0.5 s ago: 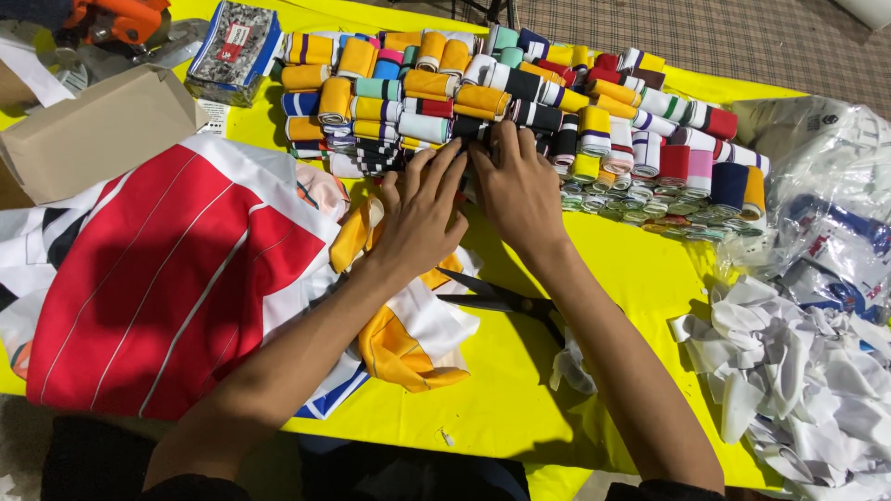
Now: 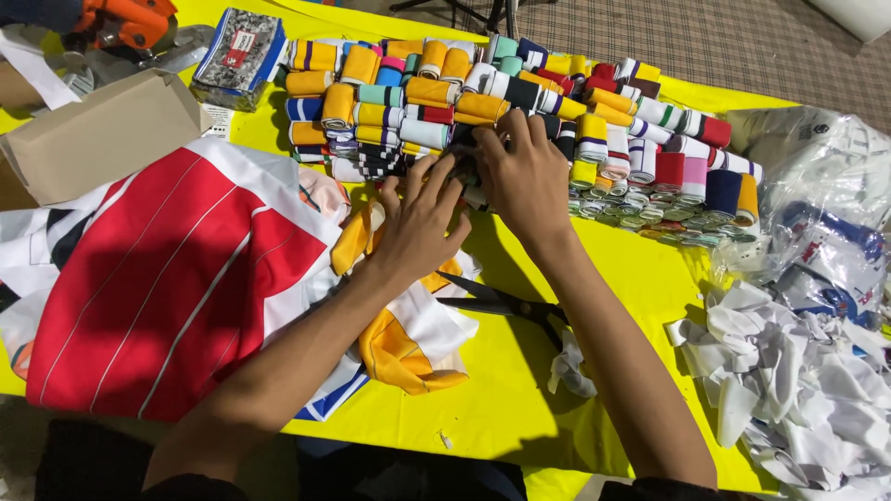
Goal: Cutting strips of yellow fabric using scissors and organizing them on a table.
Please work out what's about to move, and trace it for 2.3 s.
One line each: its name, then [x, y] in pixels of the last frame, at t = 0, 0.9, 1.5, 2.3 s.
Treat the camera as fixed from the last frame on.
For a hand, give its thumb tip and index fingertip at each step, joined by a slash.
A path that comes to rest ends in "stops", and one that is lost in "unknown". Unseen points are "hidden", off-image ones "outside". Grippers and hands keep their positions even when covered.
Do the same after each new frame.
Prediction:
left hand: [460, 212]/[458, 189] [455, 221]/[469, 159] [462, 204]/[466, 197] [479, 203]/[471, 204]
right hand: [483, 147]/[482, 139] [477, 173]/[475, 168] [520, 280]/[532, 272] [479, 243]/[481, 223]

